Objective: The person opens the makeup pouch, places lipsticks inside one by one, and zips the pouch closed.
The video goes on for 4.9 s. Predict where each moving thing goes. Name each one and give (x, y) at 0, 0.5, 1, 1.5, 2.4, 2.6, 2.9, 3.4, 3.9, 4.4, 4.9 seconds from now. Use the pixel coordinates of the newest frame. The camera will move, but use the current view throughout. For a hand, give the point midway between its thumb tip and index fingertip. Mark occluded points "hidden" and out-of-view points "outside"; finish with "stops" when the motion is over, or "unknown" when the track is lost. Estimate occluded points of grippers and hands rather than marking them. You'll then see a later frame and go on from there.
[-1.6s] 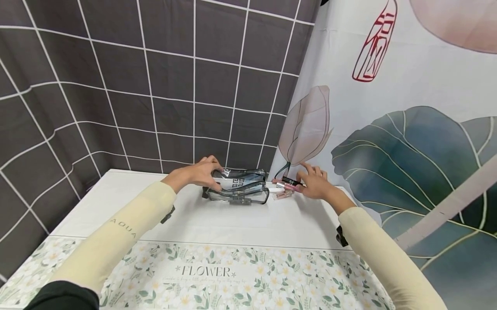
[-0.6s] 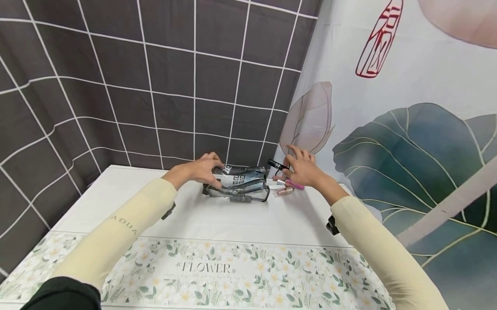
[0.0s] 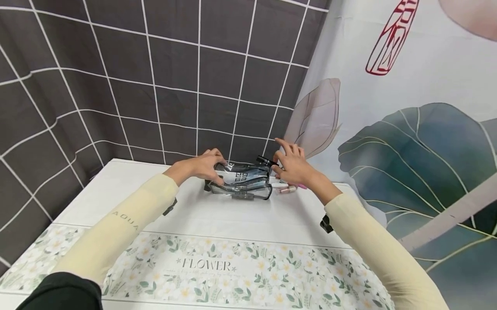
black lipstick: (266, 161) (261, 158) (261, 158) (252, 163) hidden hidden hidden hidden hidden hidden hidden
right hand: (277, 165) (273, 162) (273, 162) (264, 166) (256, 170) (265, 165) (277, 164) (288, 176) (292, 188) stops

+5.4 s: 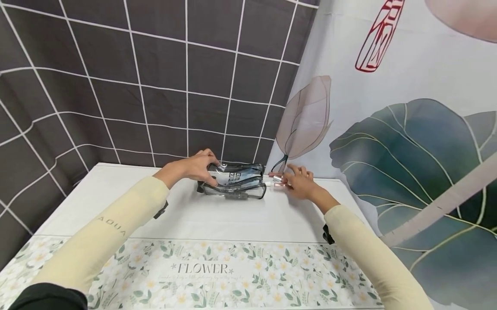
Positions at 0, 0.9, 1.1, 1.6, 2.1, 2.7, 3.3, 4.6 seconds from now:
clear pale pink lip gloss: (278, 179) (274, 166) (270, 161) (256, 157) (244, 164) (233, 169) hidden hidden
right hand: (289, 186) (285, 167) (280, 164) (267, 161) (254, 165) (243, 172) (249, 166) (281, 185)

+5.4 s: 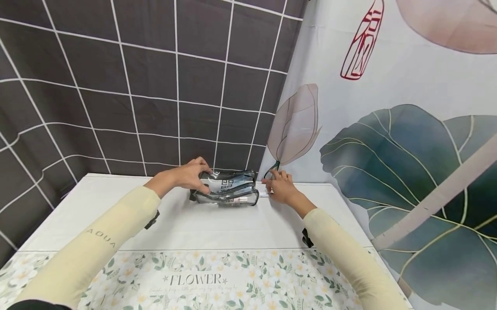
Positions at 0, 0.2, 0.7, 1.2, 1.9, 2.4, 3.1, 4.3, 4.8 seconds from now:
white lipstick tube: (264, 191) (264, 192) (267, 185) (260, 171) (246, 166) (232, 172) (222, 182) hidden hidden
right hand: (272, 194) (272, 196) (274, 188) (267, 175) (253, 169) (239, 174) (230, 183) (260, 162) (274, 170)

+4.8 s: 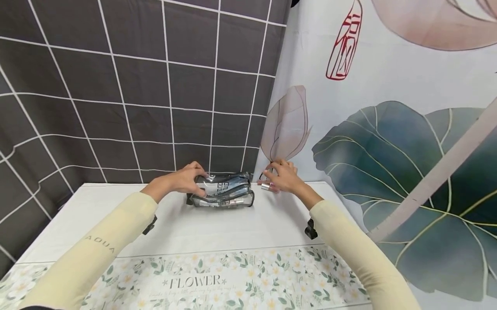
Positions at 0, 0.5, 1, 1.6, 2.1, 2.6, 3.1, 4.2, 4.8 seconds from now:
rose lipstick with silver cap: (269, 188) (269, 188) (267, 188) (267, 190) (265, 187) (260, 175) (243, 169) hidden hidden
right hand: (268, 171) (275, 187) (277, 194) (276, 194) (276, 191) (267, 176) (251, 171) (242, 178) (256, 171)

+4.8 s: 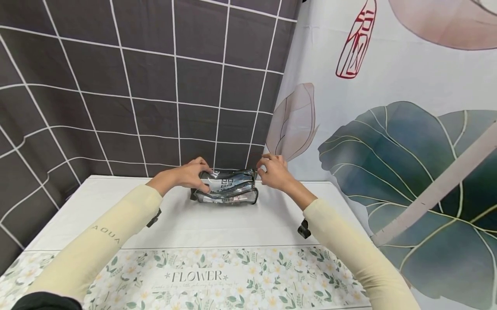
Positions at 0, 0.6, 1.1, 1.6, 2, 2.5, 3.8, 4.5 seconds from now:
hot pink lipstick: hidden (278, 183) (278, 183) (280, 183) (282, 185) (284, 183) (258, 163) (233, 174)
right hand: (260, 169) (282, 181) (289, 186) (291, 190) (292, 190) (294, 188) (265, 166) (241, 175)

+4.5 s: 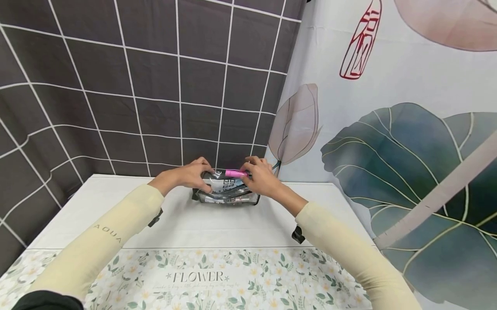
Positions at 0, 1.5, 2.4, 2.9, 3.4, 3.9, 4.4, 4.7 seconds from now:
hot pink lipstick: (235, 174) (226, 189) stops
brownish nude lipstick: (270, 183) (270, 183) (269, 183) (270, 184) (265, 169) (239, 174) hidden hidden
right hand: (244, 176) (275, 183) (277, 189) (277, 189) (270, 172) (243, 177) (244, 171) (261, 173)

